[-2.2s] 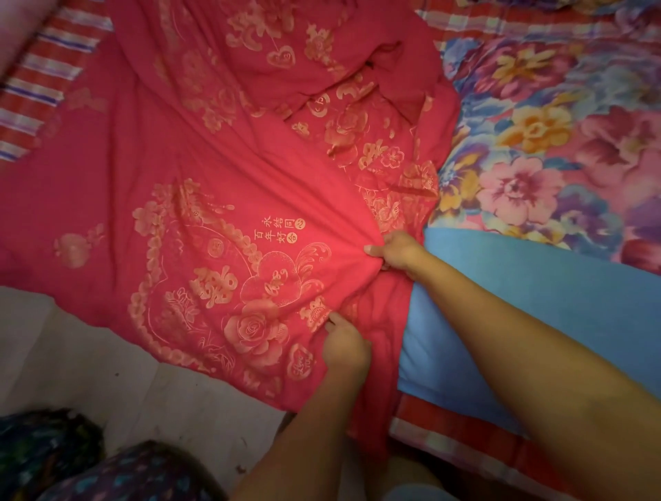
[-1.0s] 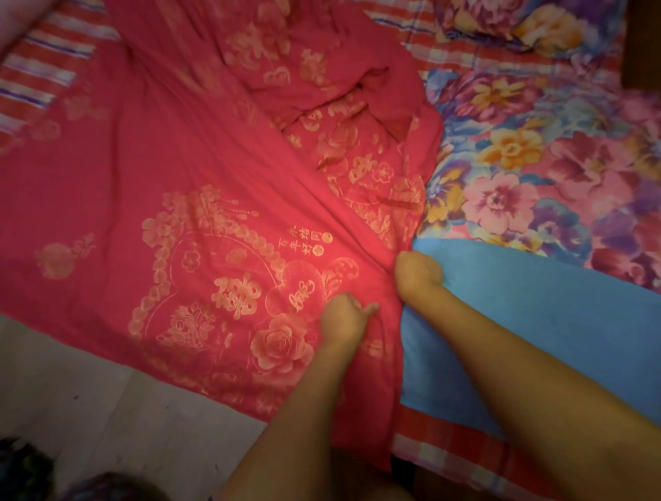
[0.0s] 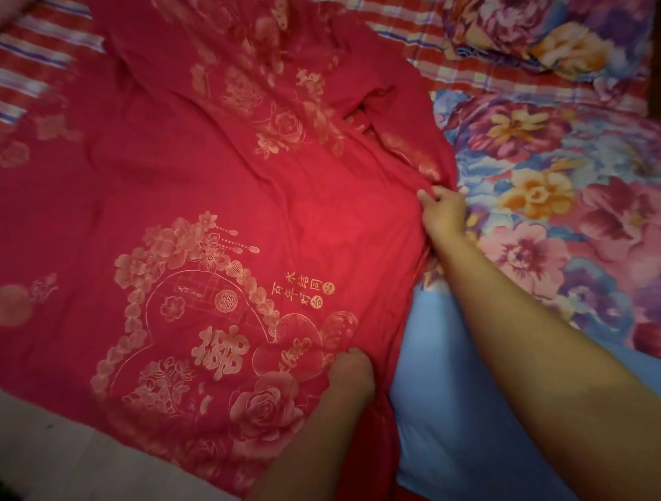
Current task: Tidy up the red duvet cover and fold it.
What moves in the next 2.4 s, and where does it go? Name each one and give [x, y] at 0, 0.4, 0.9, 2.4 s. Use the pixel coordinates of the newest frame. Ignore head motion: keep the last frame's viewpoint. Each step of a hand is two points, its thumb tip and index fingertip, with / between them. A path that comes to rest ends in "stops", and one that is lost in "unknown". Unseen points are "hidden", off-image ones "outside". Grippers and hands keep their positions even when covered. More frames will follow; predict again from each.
red duvet cover with gold patterns: [238, 227] [237, 225] [226, 219] outside
left hand: [360, 381]/[351, 356] [400, 334]/[380, 334] [404, 332]/[399, 354] outside
right hand: [416, 200]/[424, 198] [404, 214]/[410, 223] [406, 186]/[433, 200] outside

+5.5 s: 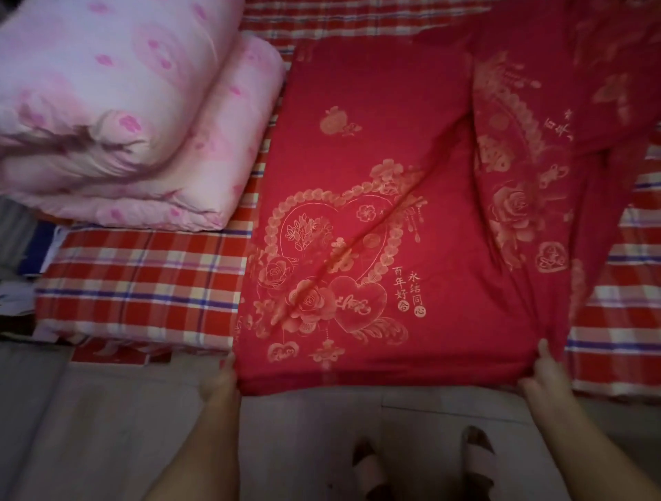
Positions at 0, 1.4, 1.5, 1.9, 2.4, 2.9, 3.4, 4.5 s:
red duvet cover with gold patterns: [434, 207] [447, 217] [450, 216] [492, 214] [530, 219] [556, 203] [557, 155] [648, 158]
left hand: [233, 351]/[229, 363] [504, 361]/[463, 297] [506, 369]/[466, 299] [498, 368]/[464, 296] [641, 346]/[628, 285] outside/[636, 305] [616, 168]/[599, 162] outside
right hand: [539, 333]/[525, 334] [595, 319]/[558, 321] [609, 285]/[578, 292] outside outside outside outside outside

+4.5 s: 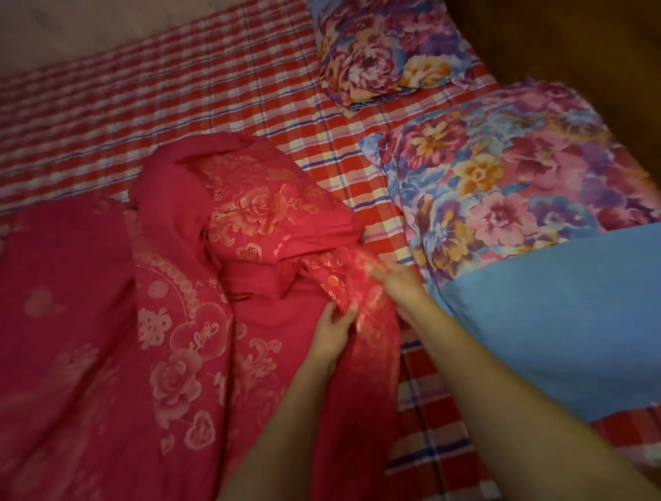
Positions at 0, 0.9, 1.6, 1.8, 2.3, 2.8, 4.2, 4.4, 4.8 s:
red duvet cover with gold patterns: [201, 331] [256, 344] [149, 299] [144, 273] [136, 243] [83, 288] [113, 314] [125, 320] [133, 331]
left hand: [362, 305]/[355, 299] [188, 237]/[206, 221] [258, 233]/[212, 211] [232, 224]/[207, 186] [80, 153]/[91, 148] outside [153, 333]/[105, 327] [125, 367]/[127, 341] [56, 355]/[73, 358]
right hand: [363, 270]/[363, 266] [382, 332]/[386, 345] [277, 296]/[241, 289] [283, 305]/[253, 309] [163, 166]/[197, 114] [139, 91]/[131, 89] [210, 303]/[195, 322] [205, 198]/[185, 192] [233, 229]/[221, 225]

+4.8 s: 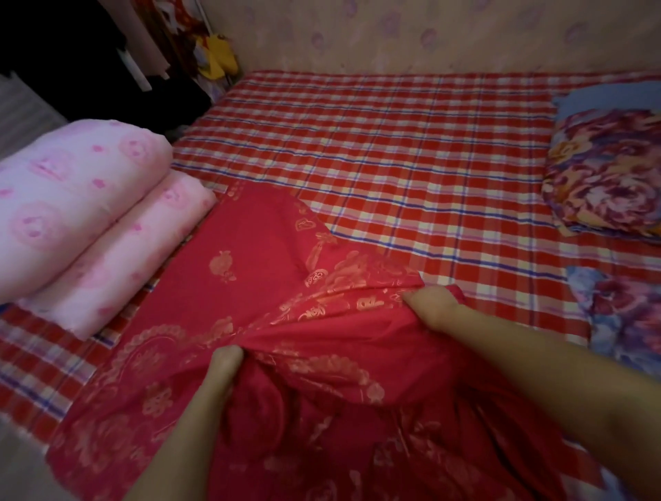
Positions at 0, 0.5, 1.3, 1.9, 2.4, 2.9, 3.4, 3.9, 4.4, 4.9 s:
red duvet cover with gold patterns: [299, 356] [510, 324] [561, 353] [626, 354] [550, 390] [595, 479] outside outside outside outside
left hand: [243, 344]/[247, 348] [559, 183]/[532, 187] outside/[658, 350] outside [628, 496]/[542, 437] outside outside outside outside outside
right hand: [420, 311]/[407, 297] outside outside outside outside outside outside outside outside outside

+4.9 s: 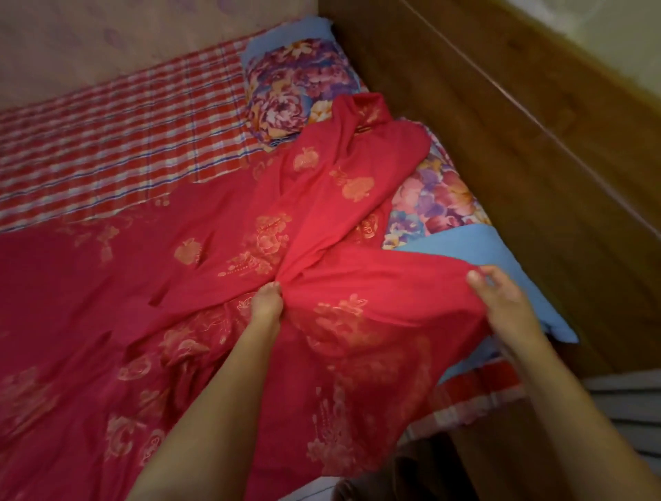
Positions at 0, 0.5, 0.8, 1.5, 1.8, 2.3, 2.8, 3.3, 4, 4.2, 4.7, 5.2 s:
red duvet cover with gold patterns: [227, 305] [258, 336] [235, 349] [280, 338] [331, 324] [459, 275] [454, 292] [364, 298] [295, 263] [303, 251] [337, 220] [337, 210]
left hand: [284, 285]/[286, 282] [400, 350]/[421, 351] [385, 385]/[420, 366] [480, 396]/[518, 381] [494, 318]/[491, 314] outside outside [522, 364]/[506, 312] [374, 257]/[356, 230] [377, 251]/[358, 226] [426, 214]/[409, 172] [428, 216]/[423, 185]
right hand: [474, 272]/[476, 279] [437, 403]/[413, 389] [423, 387]/[438, 369] [515, 338]/[508, 327] outside outside outside outside [480, 224]/[474, 217] [432, 200]/[445, 195] [488, 120]/[482, 124] [405, 139]/[416, 133]

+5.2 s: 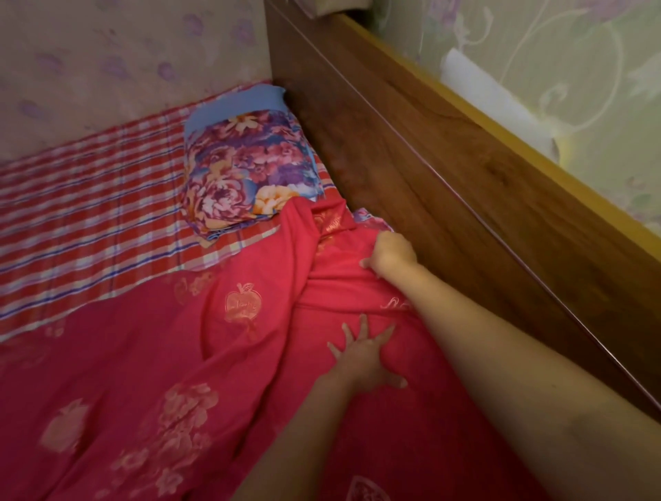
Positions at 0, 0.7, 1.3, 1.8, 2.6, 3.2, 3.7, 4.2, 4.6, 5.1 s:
red duvet cover with gold patterns: [274, 372] [295, 314] [296, 313] [281, 294] [281, 281] [299, 300] [295, 305] [298, 272] [304, 257] [298, 309]
left hand: [403, 383]/[393, 323] [407, 274]/[400, 250] [288, 191]/[282, 185] [280, 155]/[287, 160] [248, 165]/[248, 163] [297, 193]/[303, 186] [295, 195]/[302, 192] [260, 170]/[269, 165] [271, 165]/[280, 157] [310, 207]/[318, 185]
right hand: [365, 261]/[380, 249] [434, 208]/[427, 207] [343, 234]/[354, 227] [290, 204]/[297, 202] [355, 121]/[351, 120] [352, 203]/[361, 205] [360, 215]/[360, 218] [394, 119]/[391, 119] [399, 101]/[397, 101] [348, 222]/[389, 200]

